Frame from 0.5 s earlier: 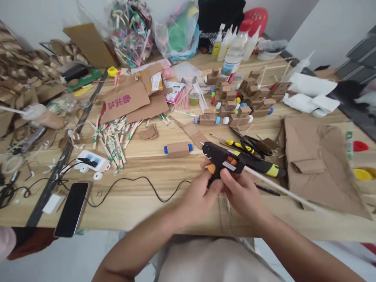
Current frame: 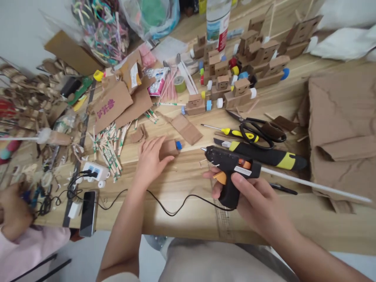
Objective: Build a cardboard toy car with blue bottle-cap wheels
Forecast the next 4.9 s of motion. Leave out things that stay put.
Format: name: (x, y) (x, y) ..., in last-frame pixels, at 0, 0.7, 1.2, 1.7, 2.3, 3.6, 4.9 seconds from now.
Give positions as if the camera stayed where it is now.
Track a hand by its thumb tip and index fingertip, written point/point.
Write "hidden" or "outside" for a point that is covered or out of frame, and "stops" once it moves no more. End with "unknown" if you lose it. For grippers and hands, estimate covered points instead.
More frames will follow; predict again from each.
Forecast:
black hot glue gun: (232, 168) (226, 166) (223, 165) (206, 153) (184, 138) (186, 136) (189, 143)
folded cardboard car body cover: (167, 148) (166, 149) (162, 148) (152, 143) stops
left hand: (169, 153)/(167, 137) (171, 154)/(167, 140) (168, 151)/(163, 142) (158, 147)/(151, 137) stops
right hand: (230, 170)/(212, 175) (223, 165)/(209, 175) (219, 164)/(208, 174) (194, 157)/(198, 162) (174, 147)/(184, 152) (180, 144)/(186, 152) (183, 150)/(192, 163)

